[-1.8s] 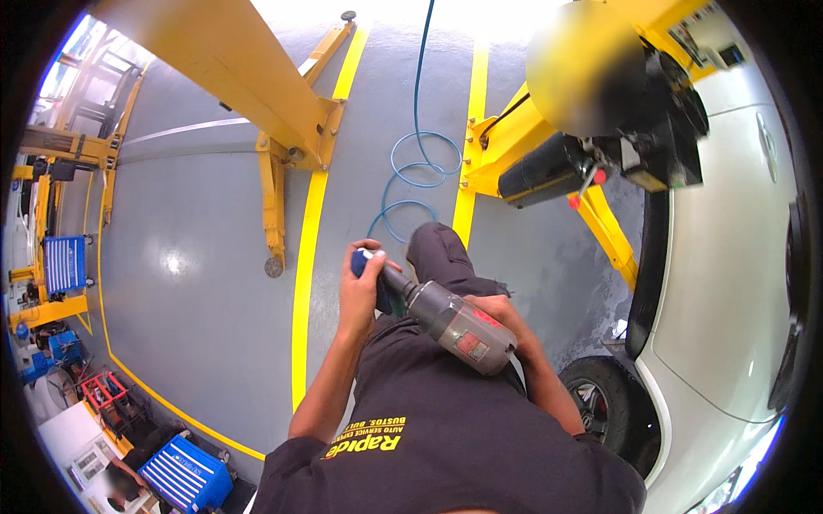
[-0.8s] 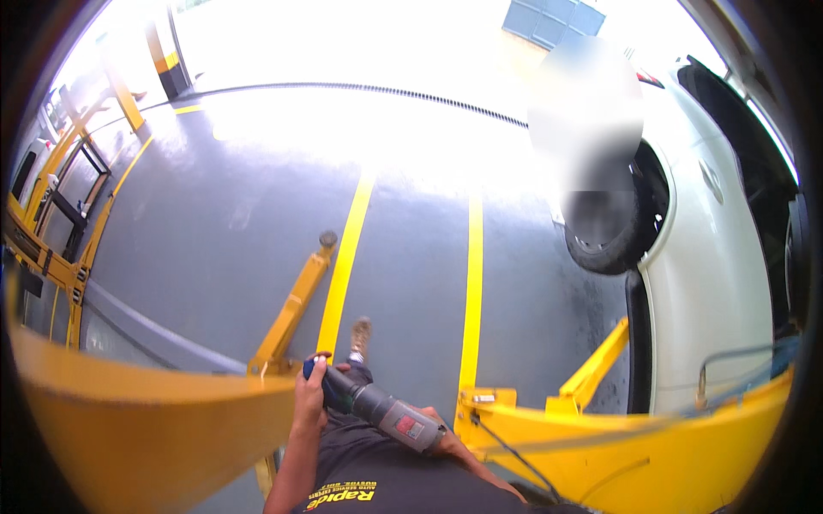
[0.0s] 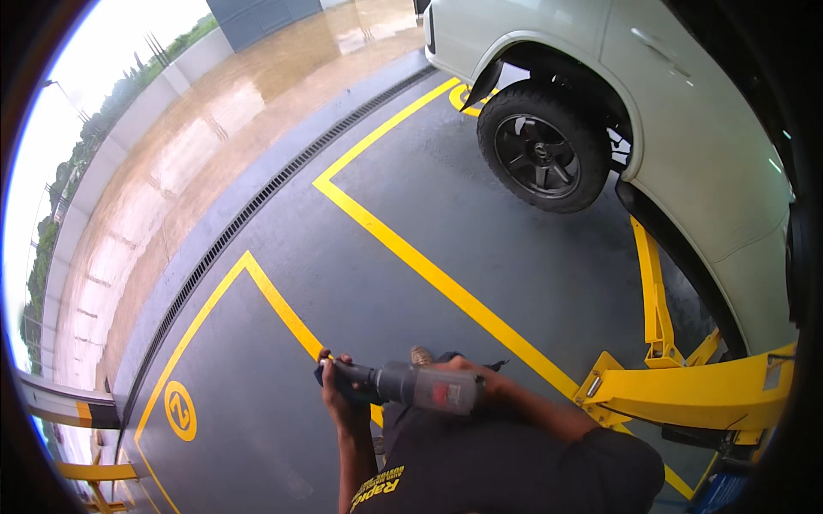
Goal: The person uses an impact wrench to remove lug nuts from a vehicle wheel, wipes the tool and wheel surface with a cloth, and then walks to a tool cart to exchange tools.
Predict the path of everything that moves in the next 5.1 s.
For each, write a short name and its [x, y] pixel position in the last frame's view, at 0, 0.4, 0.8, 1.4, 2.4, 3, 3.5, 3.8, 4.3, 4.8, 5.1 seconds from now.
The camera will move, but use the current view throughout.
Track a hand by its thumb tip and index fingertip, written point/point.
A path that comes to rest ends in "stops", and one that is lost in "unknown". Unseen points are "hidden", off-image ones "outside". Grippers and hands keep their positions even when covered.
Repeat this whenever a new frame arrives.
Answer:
grey pneumatic impact wrench: [419, 387] [304, 232] [309, 108] [309, 52] outside outside outside outside outside [579, 10] [586, 21]
blue and green cloth: [347, 389] [266, 255] [276, 113] [289, 57] outside outside outside outside [541, 1] [571, 11] [593, 18]
blue air hose: hidden hidden hidden hidden hidden outside outside outside outside [576, 9] [590, 25]
silver lug nut key adapter: [327, 361] [254, 241] [273, 106] [288, 54] outside outside outside outside hidden hidden hidden
left hand: [322, 367]/[326, 352] [252, 238]/[252, 231] [273, 101]/[278, 105] [288, 51]/[288, 55] outside outside outside outside [545, 3]/[544, 4] [571, 13]/[572, 15] [589, 21]/[589, 23]
right hand: [442, 406]/[432, 393] [317, 230]/[304, 221] [314, 115]/[313, 115] [314, 51]/[313, 49] outside outside outside outside outside [579, 9]/[581, 11] [588, 21]/[589, 22]

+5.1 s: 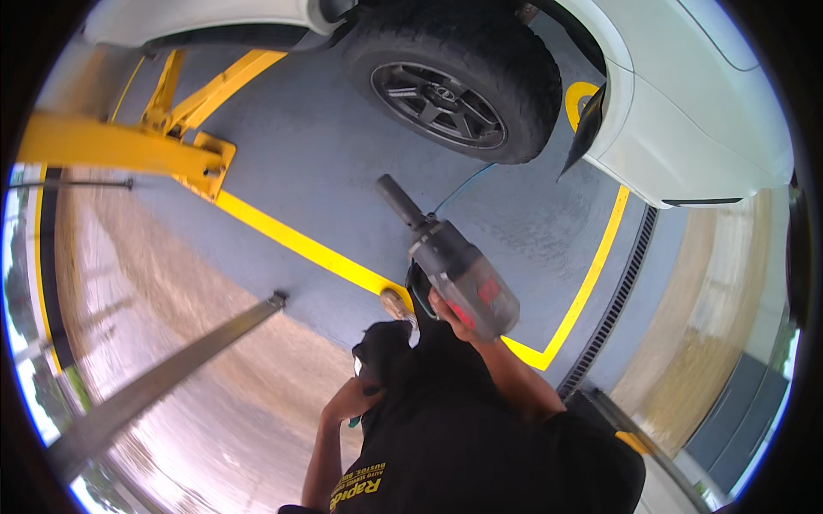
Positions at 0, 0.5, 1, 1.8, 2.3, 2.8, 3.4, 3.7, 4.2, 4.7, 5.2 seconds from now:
grey pneumatic impact wrench: [458, 272] [413, 170] [408, 126] [414, 120] [415, 117] [413, 123] [445, 118] [447, 118] [433, 131] [446, 139] [447, 134]
blue and green cloth: [355, 419] [335, 197] [425, 119] hidden hidden [427, 124] [433, 110] [436, 103] [436, 115] stops
blue air hose: [460, 188] [453, 144] [452, 176] [437, 161] [440, 161] [445, 166] [441, 164] [443, 164] [448, 163] [453, 170] [455, 171]
left hand: [382, 390]/[379, 385] [357, 191]/[350, 203] [420, 94]/[434, 101] [420, 91]/[432, 96] [422, 90]/[435, 98] [424, 95]/[434, 103] [443, 89]/[451, 95] [445, 91]/[454, 97] [440, 101]/[450, 112] [452, 111]/[456, 120] [454, 108]/[457, 116]
right hand: [436, 294]/[432, 289] [411, 175]/[414, 169] [399, 132]/[409, 128] [398, 128]/[416, 120] [401, 123]/[420, 116] [408, 129]/[422, 124] [424, 129]/[435, 123] [423, 126]/[440, 118] [415, 136]/[434, 128] [429, 141]/[432, 139] [430, 134]/[433, 133]

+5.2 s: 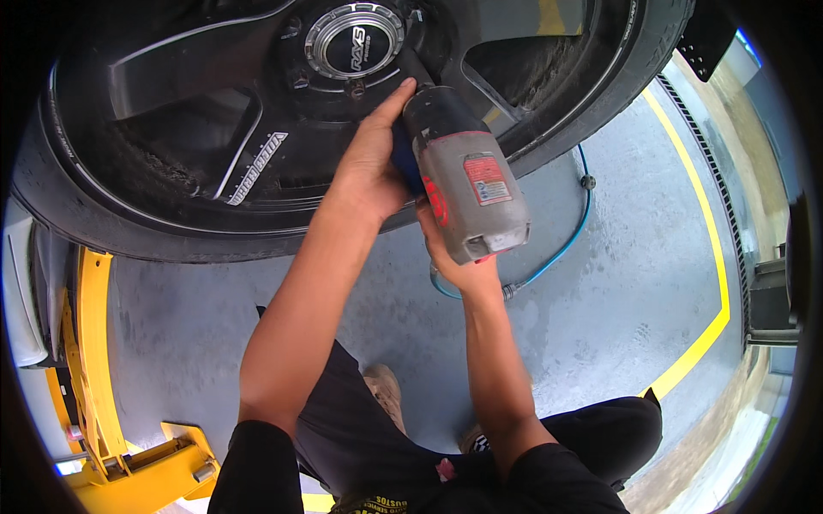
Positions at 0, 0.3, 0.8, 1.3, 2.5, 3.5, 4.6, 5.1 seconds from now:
grey pneumatic impact wrench: [463, 167] [457, 169] [389, 193] [332, 167] [519, 142] [494, 135] [473, 257] [462, 235]
blue and green cloth: [404, 159] [404, 156] hidden hidden [435, 118] [419, 114] [332, 145] [382, 187]
blue air hose: [572, 238] [593, 250] [578, 238] [528, 256] [468, 285] [463, 267] [572, 224] [564, 223]
silver lug nut key adapter: hidden hidden hidden hidden hidden hidden [323, 68] [357, 89]
left hand: [416, 82]/[439, 100] [411, 83]/[443, 92] [308, 80]/[374, 62] [267, 64]/[314, 62] [436, 34]/[466, 50] [413, 35]/[447, 47] [286, 59]/[326, 41] [358, 114]/[399, 116]
right hand: [421, 209]/[424, 198] [435, 211]/[447, 170] [385, 266]/[415, 173] [311, 252]/[348, 162] [456, 197]/[460, 170] [443, 191]/[449, 164] [466, 295]/[470, 250] [423, 276]/[422, 255]

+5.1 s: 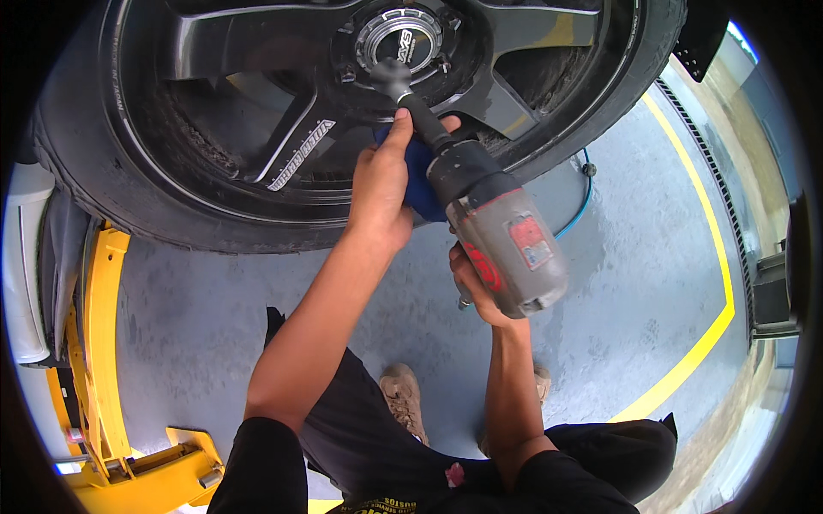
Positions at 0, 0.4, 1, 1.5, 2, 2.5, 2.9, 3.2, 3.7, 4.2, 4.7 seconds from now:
grey pneumatic impact wrench: [492, 221] [454, 221] [442, 216] [449, 212] [441, 210] [438, 208] [441, 209] [437, 219] [488, 257] [695, 414] hidden
blue and green cloth: [419, 177] [394, 178] [393, 185] [426, 176] [460, 168] [378, 113] [380, 115] [372, 121] [471, 152] [670, 348] hidden
blue air hose: [581, 209] [565, 218] [564, 222] [580, 219] [582, 216] [584, 210] [572, 212] [568, 208] [610, 220] [715, 299] hidden
silver lug nut key adapter: [397, 87] [392, 92] [390, 91] [394, 90] [390, 90] [392, 90] [395, 89] [392, 94] [651, 51] hidden hidden
left hand: [401, 109]/[434, 114] [399, 113]/[432, 122] [396, 106]/[434, 121] [402, 106]/[432, 124] [406, 105]/[430, 120] [396, 111]/[391, 105] [406, 111]/[406, 111] [404, 117]/[389, 111] [422, 68]/[421, 67] [683, 257]/[651, 248] unknown
right hand: [455, 263]/[454, 242] [432, 256]/[432, 239] [431, 250]/[442, 217] [434, 245]/[451, 206] [441, 239]/[456, 205] [438, 240]/[453, 207] [419, 256]/[435, 212] [419, 264]/[439, 222] [477, 272]/[479, 252] [710, 455]/[699, 400] unknown

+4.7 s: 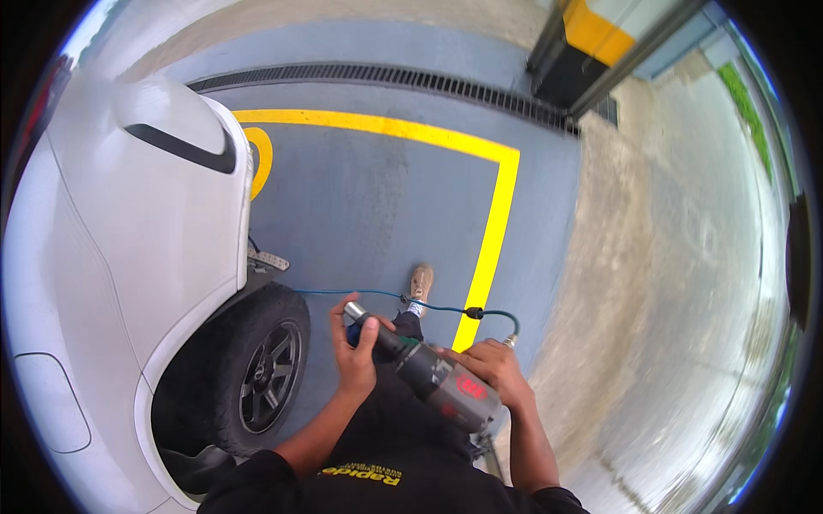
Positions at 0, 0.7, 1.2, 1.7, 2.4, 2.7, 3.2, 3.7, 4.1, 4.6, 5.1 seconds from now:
grey pneumatic impact wrench: [440, 379] [359, 39] outside outside [142, 14] [127, 29] [99, 72] [77, 116] [65, 149] [51, 202] [43, 247]
blue and green cloth: [356, 334] [323, 30] [219, 6] outside [124, 29] [107, 53] [83, 86] [72, 130] [58, 167] [47, 207] [52, 281]
blue air hose: [431, 306] [262, 82] [236, 6] [162, 25] [130, 38] [115, 57] [85, 110] [74, 133] [62, 173] [56, 209] [47, 254]
silver lug nut key adapter: [354, 311] [279, 35] [185, 27] outside [113, 39] [106, 54] [82, 88] [68, 133] [57, 165] [46, 210] hidden
left hand: [373, 319]/[360, 300] [291, 25]/[285, 30] [188, 22]/[188, 26] outside [112, 38]/[114, 40] [110, 50]/[108, 53] [84, 84]/[83, 90] [67, 135]/[68, 137] [56, 164]/[58, 165] [44, 210]/[46, 212] [48, 289]/[49, 293]
right hand: [465, 375]/[445, 348] [381, 44]/[366, 31] outside outside [147, 17]/[144, 22] [132, 30]/[129, 35] [106, 75]/[106, 77] [80, 116]/[78, 122] [70, 150]/[70, 150] [56, 199]/[57, 202] [45, 247]/[45, 251]

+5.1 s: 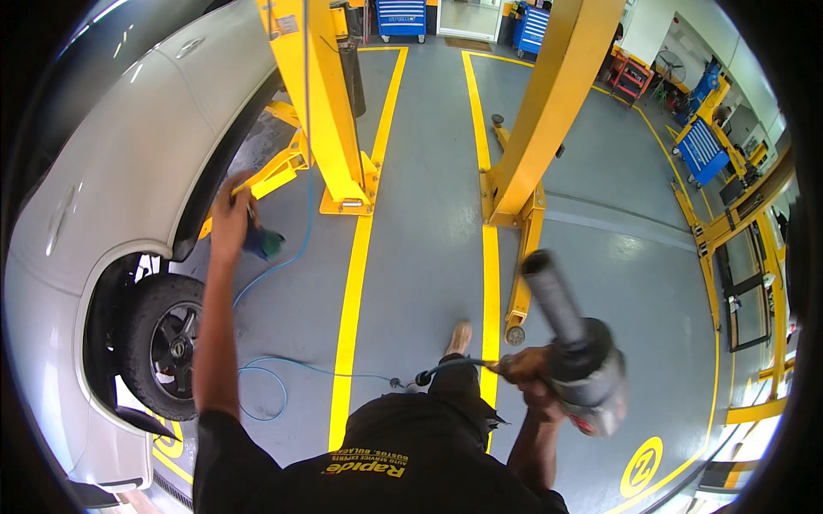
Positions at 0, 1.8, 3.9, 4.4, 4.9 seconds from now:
grey pneumatic impact wrench: [585, 373] outside outside outside outside
blue and green cloth: [261, 240] hidden hidden hidden [263, 28]
blue air hose: [341, 374] outside outside outside [245, 11]
left hand: [248, 189]/[250, 176] [437, 77]/[433, 81] [320, 7]/[320, 10] [294, 13]/[294, 16] [255, 31]/[255, 33]
right hand: [529, 388]/[532, 354] outside outside outside outside

